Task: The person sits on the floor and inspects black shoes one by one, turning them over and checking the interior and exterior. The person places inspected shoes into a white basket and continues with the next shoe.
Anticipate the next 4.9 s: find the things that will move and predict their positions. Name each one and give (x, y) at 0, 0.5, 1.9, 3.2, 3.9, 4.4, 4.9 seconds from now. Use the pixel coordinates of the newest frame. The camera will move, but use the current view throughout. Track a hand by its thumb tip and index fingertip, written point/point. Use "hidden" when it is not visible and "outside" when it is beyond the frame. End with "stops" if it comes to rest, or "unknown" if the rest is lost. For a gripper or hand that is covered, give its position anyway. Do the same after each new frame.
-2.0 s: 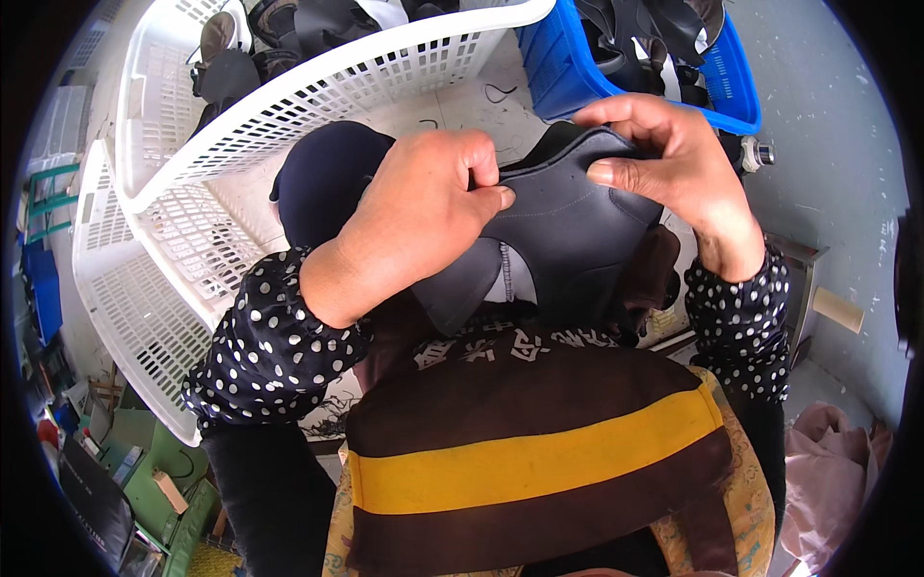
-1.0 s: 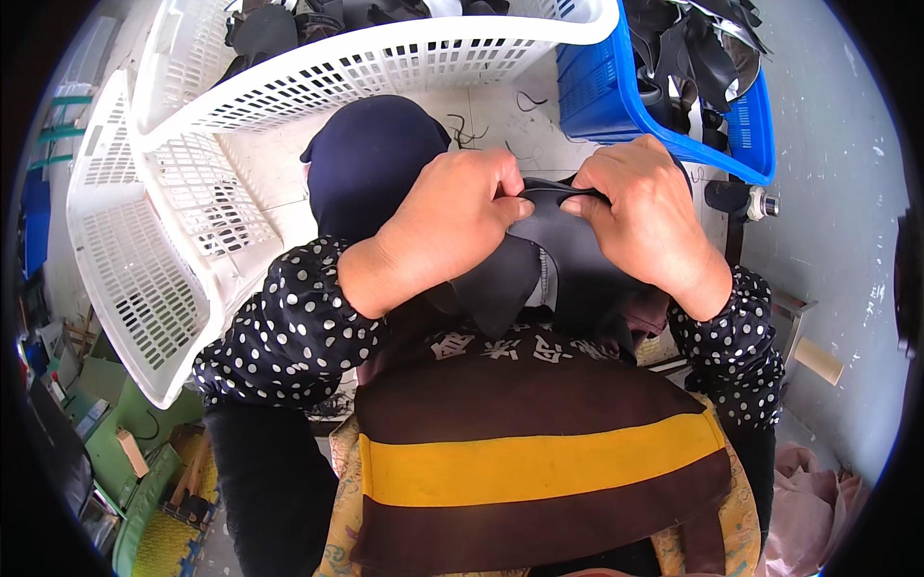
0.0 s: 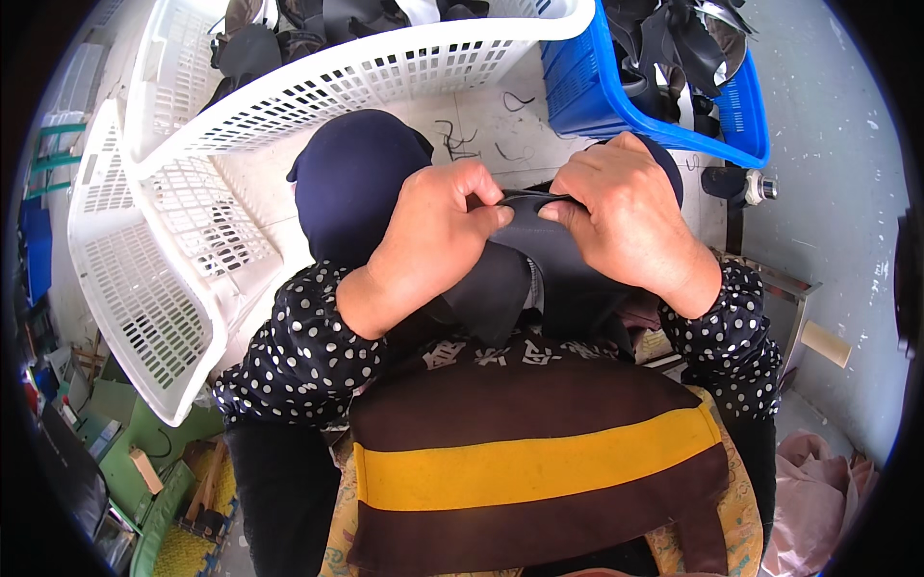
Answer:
black leather shoe upper: (537, 260) (531, 261) (531, 278) (551, 284) (574, 269) (585, 272) (589, 277)
left hand: (500, 216)/(486, 213) (506, 231)/(507, 194) (513, 232)/(497, 229) (559, 237)/(548, 235) (552, 236)/(539, 235) (590, 237)/(580, 232) (585, 235)/(581, 233)
right hand: (555, 209)/(575, 203) (554, 209)/(571, 204) (579, 202)/(587, 185) (576, 223)/(587, 211) (615, 203)/(602, 162) (625, 172)/(614, 170) (657, 179)/(631, 158)

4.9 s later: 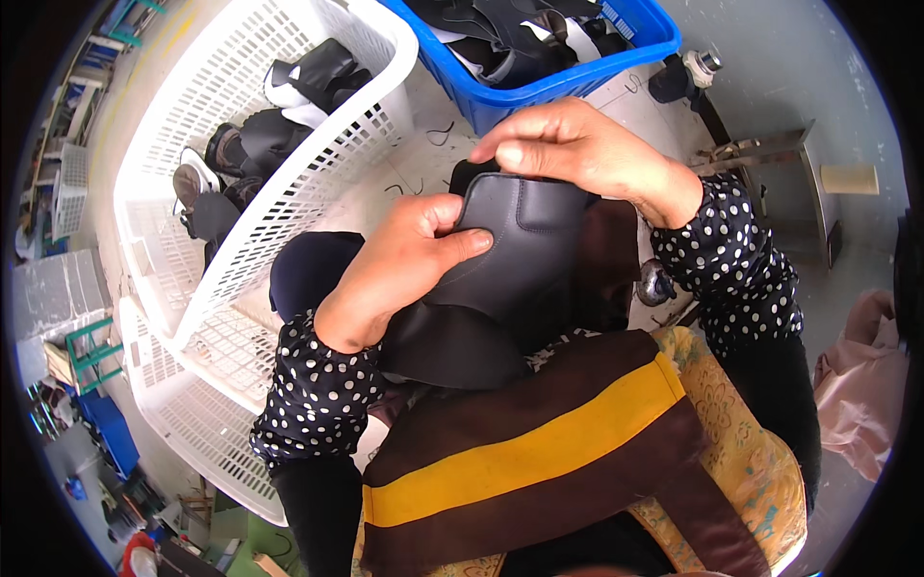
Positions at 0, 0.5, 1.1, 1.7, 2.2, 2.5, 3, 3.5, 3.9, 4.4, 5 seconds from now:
black leather shoe upper: (498, 281) (493, 290) (491, 285) (483, 287) (482, 286) (485, 287) (482, 286) (476, 286) (433, 174) (422, 183) (430, 239)
left hand: (483, 244)/(485, 242) (505, 251)/(510, 230) (496, 242)/(498, 218) (469, 212)/(465, 182) (471, 208)/(467, 180) (474, 209)/(467, 178) (476, 209)/(468, 181) (471, 218)/(465, 190) (436, 289)/(435, 261) (446, 281)/(454, 248) (427, 299)/(430, 287)
right hand: (494, 160)/(473, 154) (482, 171)/(468, 159) (519, 197)/(476, 132) (507, 203)/(462, 131) (502, 201)/(460, 129) (501, 201)/(459, 127) (499, 198)/(457, 131) (496, 208)/(474, 174) (532, 266)/(535, 239) (540, 262)/(536, 238) (527, 289)/(535, 269)

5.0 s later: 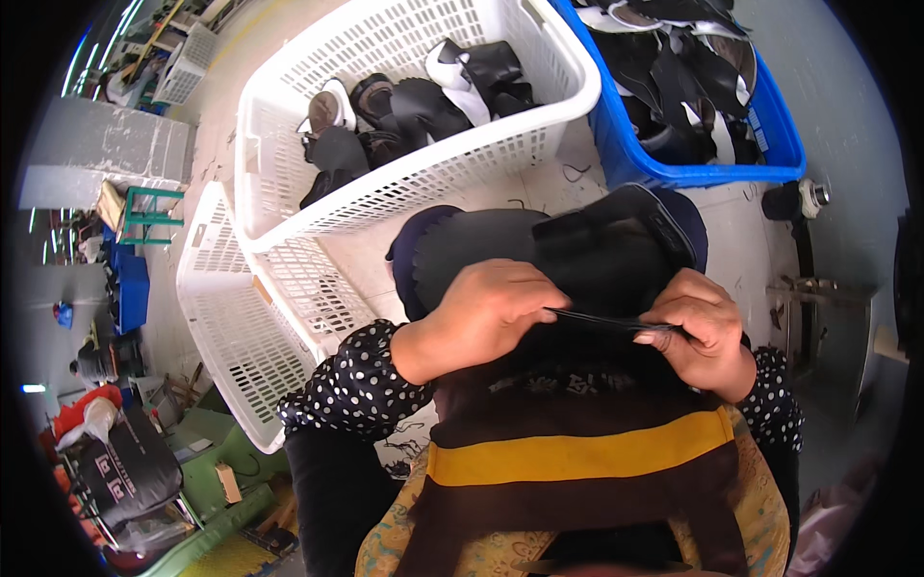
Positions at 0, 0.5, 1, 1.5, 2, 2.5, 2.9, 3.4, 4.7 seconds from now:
black leather shoe upper: (570, 267) (564, 257) (344, 106) (404, 110) stops
black leather shoe upper: hidden hidden (678, 95) (678, 95) (681, 89) (681, 57) (764, 109) (811, 247) (509, 285)
left hand: (550, 314)/(561, 305) (544, 309)/(545, 291) (333, 111)/(313, 81) (479, 193)/(482, 166) (481, 195)/(485, 168) (488, 194)/(492, 171) (588, 193)/(583, 147) (612, 203)/(657, 232) (556, 277)/(542, 281)
right hand: (634, 338)/(648, 324) (614, 333)/(625, 301) (710, 149)/(698, 128) (679, 42)/(677, 43) (667, 87)/(678, 83) (724, 66)/(730, 74) (829, 105)/(825, 111) (787, 178)/(787, 208) (602, 256)/(617, 254)

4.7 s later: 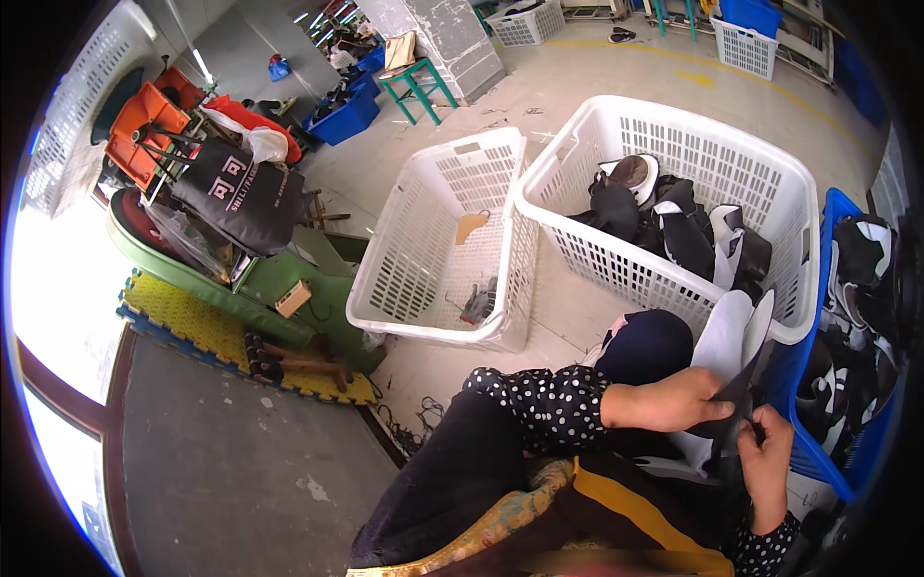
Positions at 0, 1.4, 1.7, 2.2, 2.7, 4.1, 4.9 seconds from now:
black leather shoe upper: (729, 389) (726, 395) (709, 409) (718, 421) (719, 420) (699, 421) (674, 444)
left hand: (727, 413)/(711, 412) (676, 357)/(682, 346) (661, 389)/(679, 368) (684, 433)/(703, 441) (674, 436)/(680, 439) (661, 454)/(672, 453) (632, 478)/(646, 480)
right hand: (743, 429)/(751, 434) (715, 490)/(731, 476) (717, 509)/(713, 484) (679, 511)/(690, 484) (694, 508)/(696, 480) (683, 516)/(690, 489) (673, 533)/(676, 502)

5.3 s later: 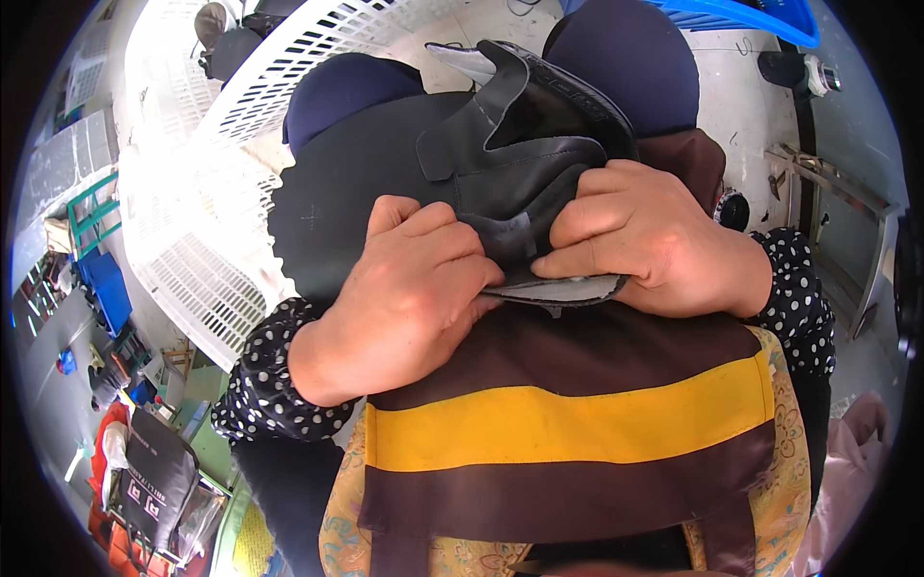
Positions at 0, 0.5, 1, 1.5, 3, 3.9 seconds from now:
black leather shoe upper: (476, 180) (505, 151) (533, 147) (544, 146) (541, 147) (531, 144)
left hand: (477, 314)/(496, 284) (471, 241)/(482, 144) (493, 152)/(543, 119) (551, 123)/(553, 121) (518, 131)/(524, 115) (514, 156)/(528, 126)
right hand: (600, 285)/(550, 265) (616, 247)/(617, 223) (607, 212)/(615, 183) (608, 177)/(612, 137) (597, 153)/(598, 124) (589, 151)/(592, 122)

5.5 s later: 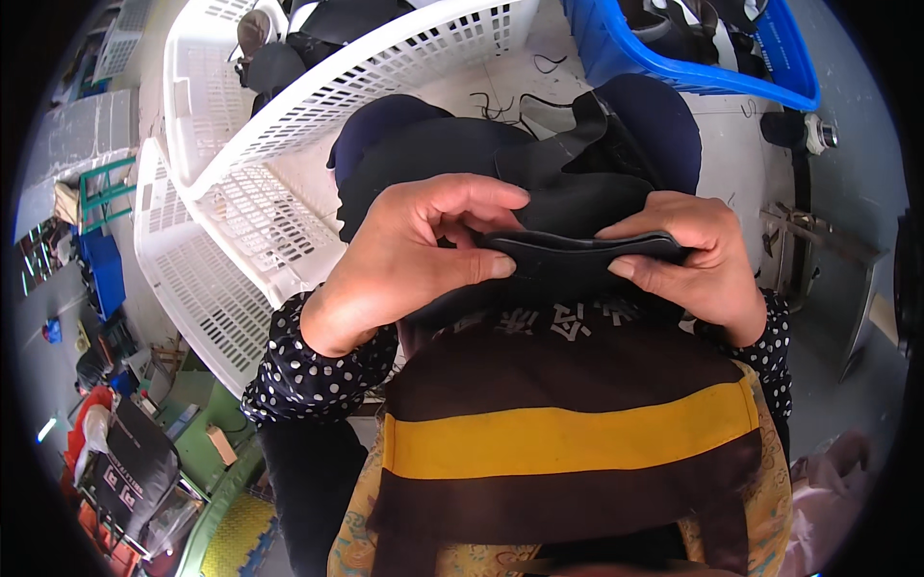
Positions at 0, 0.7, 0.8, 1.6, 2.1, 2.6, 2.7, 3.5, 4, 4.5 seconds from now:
black leather shoe upper: (520, 195) (510, 201) (513, 201) (508, 201) (497, 195) (488, 190) (487, 186) (486, 200) (488, 219) (483, 213)
left hand: (504, 274)/(526, 204) (502, 239)/(493, 236) (504, 238)/(494, 235) (497, 229)/(483, 229) (493, 229)/(479, 229) (494, 232)/(485, 220) (490, 236)/(491, 201) (496, 234)/(506, 204) (484, 213)/(502, 207) (467, 214)/(482, 206)
right hand: (614, 274)/(607, 239) (612, 256)/(608, 238) (614, 258)/(610, 241) (592, 253)/(596, 218) (572, 253)/(582, 235) (549, 251)/(565, 234) (550, 249)/(565, 232) (556, 237)/(576, 219) stops

